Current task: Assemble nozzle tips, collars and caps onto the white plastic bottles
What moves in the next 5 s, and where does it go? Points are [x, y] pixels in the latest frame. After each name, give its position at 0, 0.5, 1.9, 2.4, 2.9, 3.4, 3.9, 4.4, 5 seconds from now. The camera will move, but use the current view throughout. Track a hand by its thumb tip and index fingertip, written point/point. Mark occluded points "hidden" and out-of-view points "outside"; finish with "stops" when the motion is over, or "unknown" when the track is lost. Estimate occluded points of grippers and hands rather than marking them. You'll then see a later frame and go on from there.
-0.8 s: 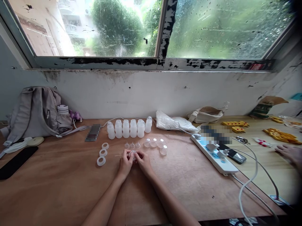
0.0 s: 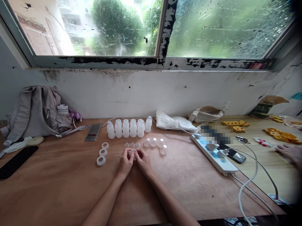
white collar with clear nozzle tip: [133, 153] [134, 154] [131, 155] [128, 152] [128, 151] [125, 150] [126, 147] [127, 149] [128, 150]
white plastic bottle: [141, 124] [141, 124] [141, 124] [141, 124] [142, 127] [145, 130] [138, 154] [137, 153] [139, 155]
left hand: [133, 153]/[133, 151] [133, 156]/[133, 151] [134, 157]/[134, 151] [130, 151]/[129, 148] [131, 150]/[131, 147] [128, 148]/[128, 146] [124, 147]/[125, 145] [125, 147]/[127, 146] [125, 148]/[128, 145]
right hand: [135, 152]/[133, 152] [136, 154]/[135, 153] [135, 150]/[134, 152] [141, 116]/[140, 114] unknown

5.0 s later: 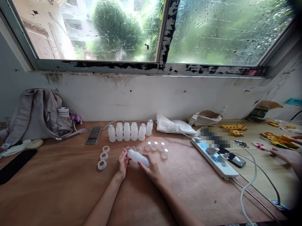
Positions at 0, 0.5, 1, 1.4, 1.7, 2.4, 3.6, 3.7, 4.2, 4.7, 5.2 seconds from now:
white collar with clear nozzle tip: [129, 154] [130, 153] [130, 154] [129, 155] [129, 155] [131, 155] [128, 161] [127, 159] [127, 146] [132, 146] [141, 152]
white plastic bottle: [140, 159] [140, 160] [140, 160] [139, 160] [139, 161] [142, 161] [136, 166] [135, 164] [129, 157] [131, 158] [136, 162]
left hand: [127, 152]/[129, 149] [128, 152]/[129, 149] [127, 152]/[128, 149] [126, 151]/[126, 149] [128, 152]/[129, 151] [130, 152]/[132, 151] [129, 155]/[127, 154] [128, 153]/[127, 150] [127, 150]/[130, 150] [130, 151]/[132, 149] [137, 157]/[138, 152]
right hand: [140, 162]/[141, 156] [140, 163]/[141, 155] [140, 163]/[142, 155] [140, 164]/[141, 156] [140, 164]/[141, 156] [142, 159]/[142, 158] [135, 161]/[138, 164] [136, 159]/[137, 162] [147, 150]/[149, 144] [147, 150]/[150, 146] [153, 146]/[155, 140]

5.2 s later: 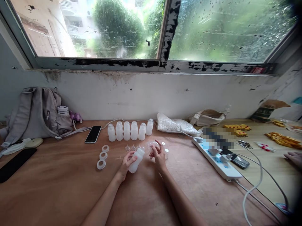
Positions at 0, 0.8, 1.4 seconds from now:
white collar with clear nozzle tip: [141, 152] [143, 154] [148, 161]
clear plastic cap: [153, 148] [149, 150] [151, 160]
left hand: [137, 157]/[137, 152] [140, 159]/[139, 155] [143, 166]/[141, 160]
right hand: [153, 146]/[155, 140] [147, 149]/[146, 145] [149, 149]/[150, 157]

